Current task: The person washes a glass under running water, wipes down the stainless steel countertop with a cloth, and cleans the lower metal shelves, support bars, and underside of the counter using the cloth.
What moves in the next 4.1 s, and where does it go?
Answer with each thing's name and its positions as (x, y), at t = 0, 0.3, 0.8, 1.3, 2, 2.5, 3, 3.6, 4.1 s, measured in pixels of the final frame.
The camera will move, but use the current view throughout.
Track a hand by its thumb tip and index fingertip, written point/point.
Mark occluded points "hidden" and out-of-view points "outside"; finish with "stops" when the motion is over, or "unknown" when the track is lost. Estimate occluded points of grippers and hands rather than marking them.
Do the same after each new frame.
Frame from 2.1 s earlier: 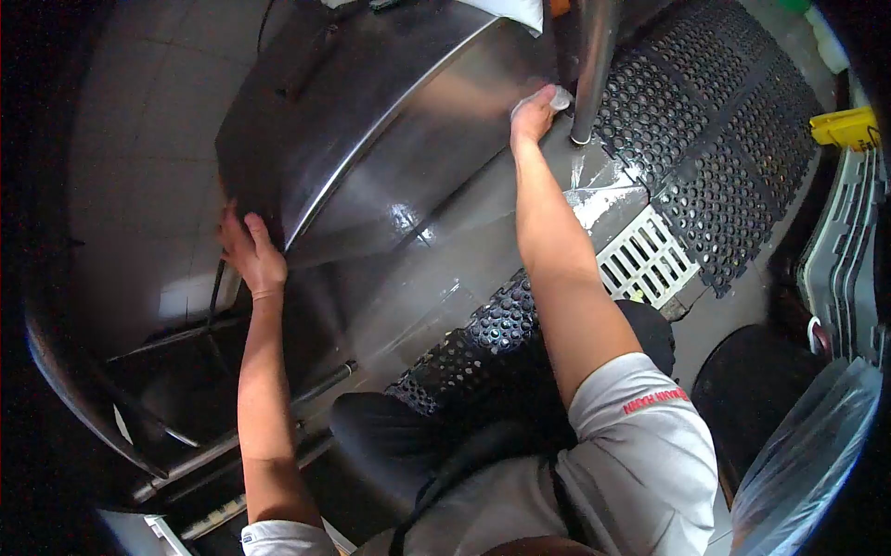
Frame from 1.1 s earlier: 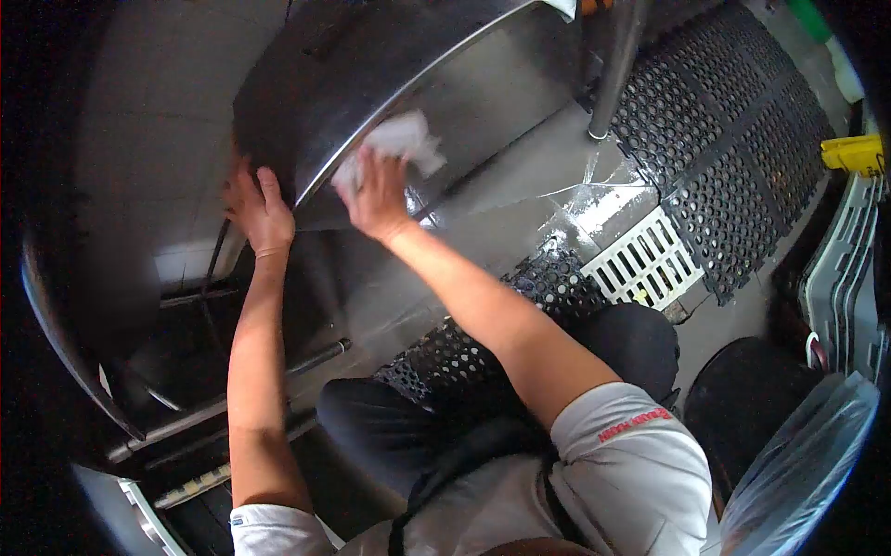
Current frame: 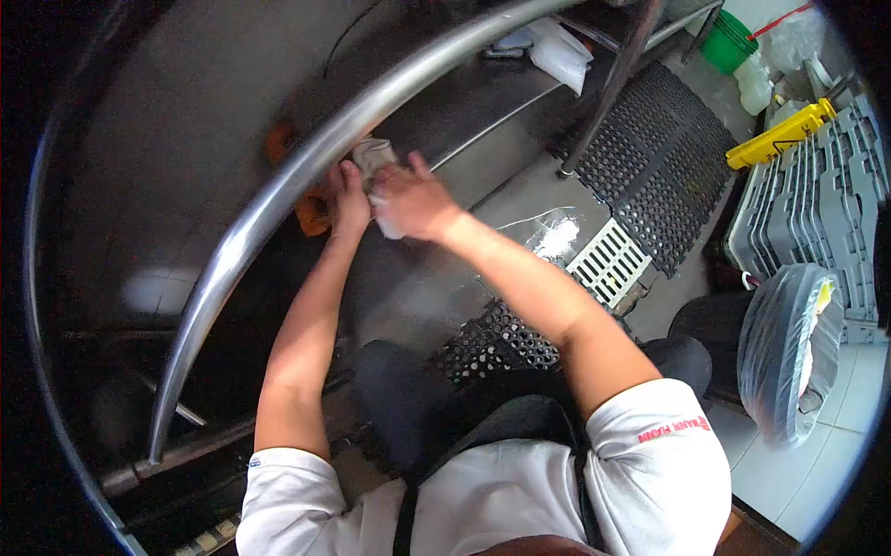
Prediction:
white cleaning cloth: (379, 178) (515, 80) (457, 117) (388, 160) (416, 145) (418, 164) (391, 157) (481, 90) (375, 113)
left hand: (349, 160)/(339, 151) (363, 168)/(337, 155) (366, 179)/(335, 160) (361, 177)/(327, 163) (362, 176)/(326, 163) (360, 178)/(328, 160) (381, 179)/(347, 150) (494, 94)/(485, 70) (379, 132)/(379, 113)
right hand: (381, 213)/(379, 188) (488, 96)/(503, 83) (455, 135)/(453, 122) (389, 131)/(391, 129) (417, 154)/(413, 144) (419, 167)/(417, 155) (378, 156)/(383, 141) (564, 299)/(568, 267) (605, 312)/(606, 277)

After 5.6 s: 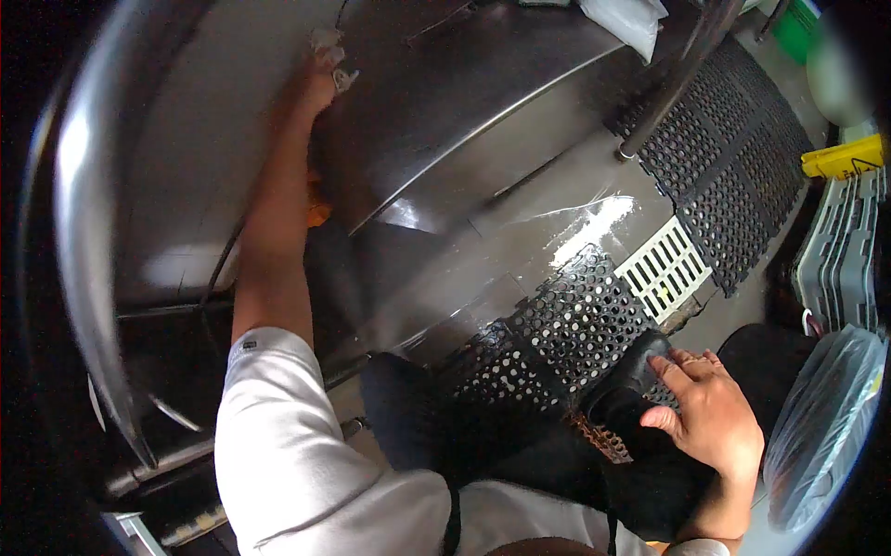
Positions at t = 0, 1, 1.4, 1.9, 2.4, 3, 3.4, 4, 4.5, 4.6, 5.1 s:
white cleaning cloth: (331, 58) (324, 92) (362, 144) (541, 42) (341, 189) (648, 140) hidden hidden hidden outside hidden
left hand: (332, 64)/(330, 51) (336, 101)/(334, 89) (389, 170)/(361, 136) (567, 85)/(549, 47) (354, 233)/(339, 207) (714, 189)/(660, 138) unknown
right hand: (641, 422)/(662, 359) (616, 429)/(640, 369) (614, 442)/(640, 376) (583, 422)/(606, 363) (620, 376)/(631, 320) (651, 141)/(632, 130) unknown

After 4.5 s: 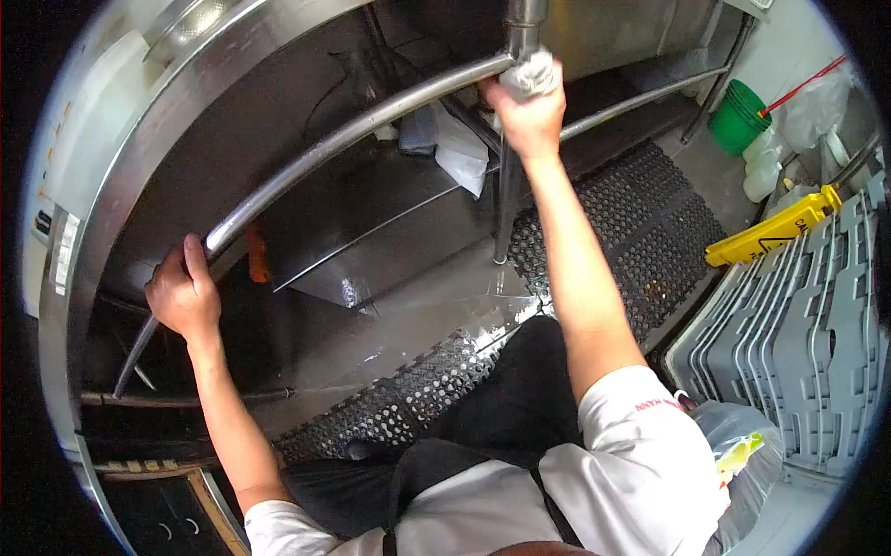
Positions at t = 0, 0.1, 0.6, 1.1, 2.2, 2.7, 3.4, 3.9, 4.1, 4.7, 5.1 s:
white cleaning cloth: (529, 75) (520, 118) outside (546, 47) (558, 132) (387, 159) (146, 324) (147, 357) (278, 195) (146, 392) (153, 333)
left hand: (189, 235)/(188, 249) (191, 235)/(190, 251) (191, 236)/(187, 250) (190, 236)/(190, 251) (187, 233)/(185, 245) (189, 233)/(189, 252) (108, 382)/(114, 366) (106, 389)/(119, 373) (110, 388)/(117, 374) (136, 457)/(130, 436) (198, 457)/(202, 447)
right hand: (489, 85)/(524, 58) (487, 116)/(530, 98) (482, 3)/outside (520, 36)/(517, 43) (538, 124)/(555, 110) (398, 134)/(388, 80) (155, 326)/(149, 319) (151, 353)/(137, 336) (284, 186)/(270, 156) (123, 374)/(122, 368) (156, 330)/(137, 314)

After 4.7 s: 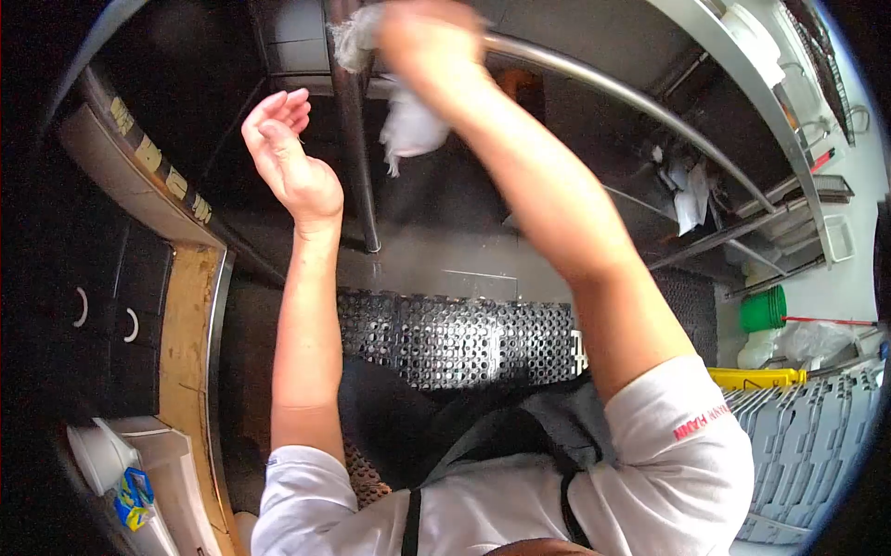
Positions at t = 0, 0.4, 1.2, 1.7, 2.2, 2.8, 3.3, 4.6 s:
white cleaning cloth: (394, 86) (540, 76) (417, 46) (627, 131) (508, 44) (529, 55) (577, 73) (336, 39)
left hand: (262, 124)/(285, 90) (293, 236)/(306, 227) (492, 136)/(467, 101) (628, 91)/(616, 82) outside (527, 61)/(537, 32) (644, 121)/(649, 94) (366, 55)/(315, 46)
right hand: (404, 31)/(411, 27) (572, 87)/(577, 55) (472, 51)/(464, 32) (672, 113)/(670, 99) (650, 74)/(652, 64) (658, 84)/(653, 102) (649, 95)/(649, 102) (653, 80)/(652, 98)

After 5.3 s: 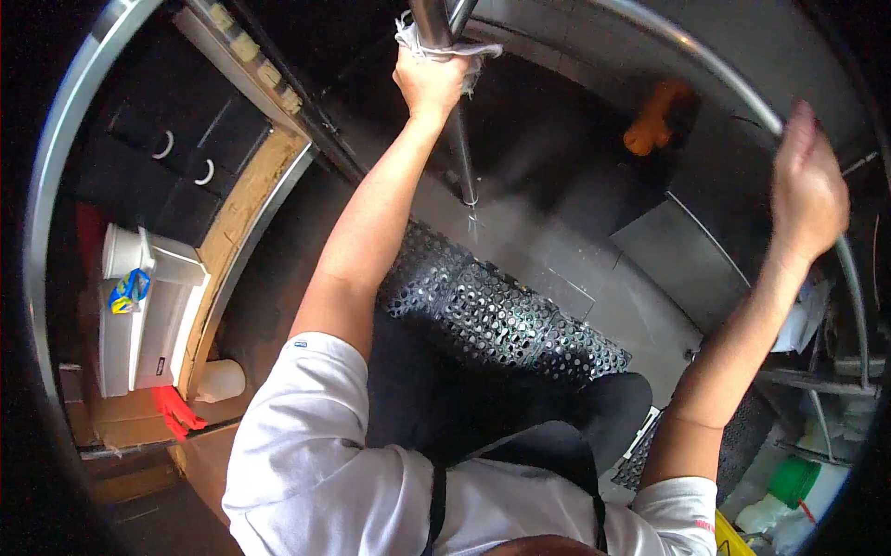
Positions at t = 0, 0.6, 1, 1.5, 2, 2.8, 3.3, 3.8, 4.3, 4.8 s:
white cleaning cloth: (440, 49) (464, 165) (445, 108) (464, 188) (458, 55) (463, 72) (481, 234) (533, 166) (460, 32) hidden
left hand: (468, 53)/(436, 38) (478, 161)/(460, 152) (470, 110)/(444, 98) (475, 189)/(457, 180) (452, 28)/(432, 10) (465, 37)/(445, 25) (482, 226)/(476, 224) (513, 163)/(534, 144) unknown
right hand: (794, 107)/(804, 140) (803, 96)/(807, 137) (805, 95)/(802, 150) (803, 93)/(807, 144) (796, 96)/(803, 136) (787, 96)/(798, 143) (788, 102)/(801, 126) (543, 167)/(538, 150) (465, 7)/outside unknown

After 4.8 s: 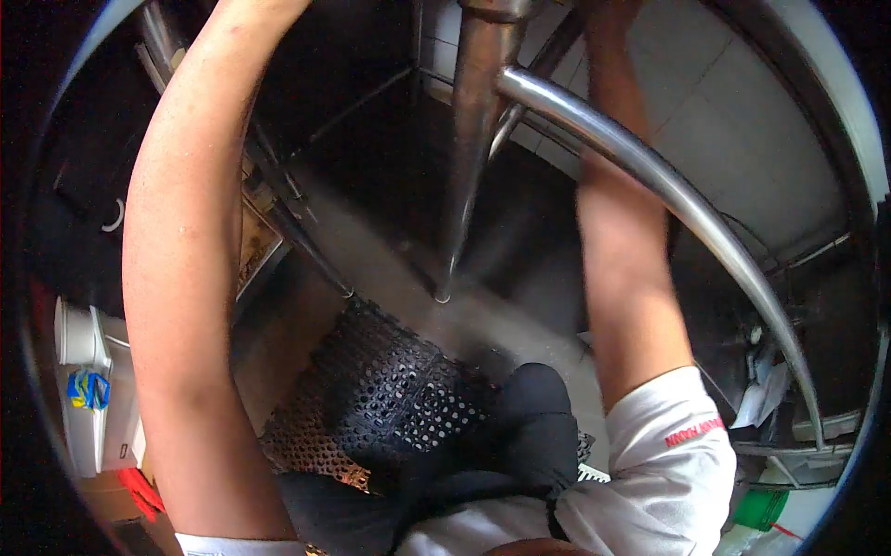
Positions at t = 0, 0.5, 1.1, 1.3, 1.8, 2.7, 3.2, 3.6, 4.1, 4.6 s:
white cleaning cloth: hidden hidden (496, 148) (480, 233) (417, 196) (207, 50) (259, 151) (303, 239) (281, 231) (264, 263)

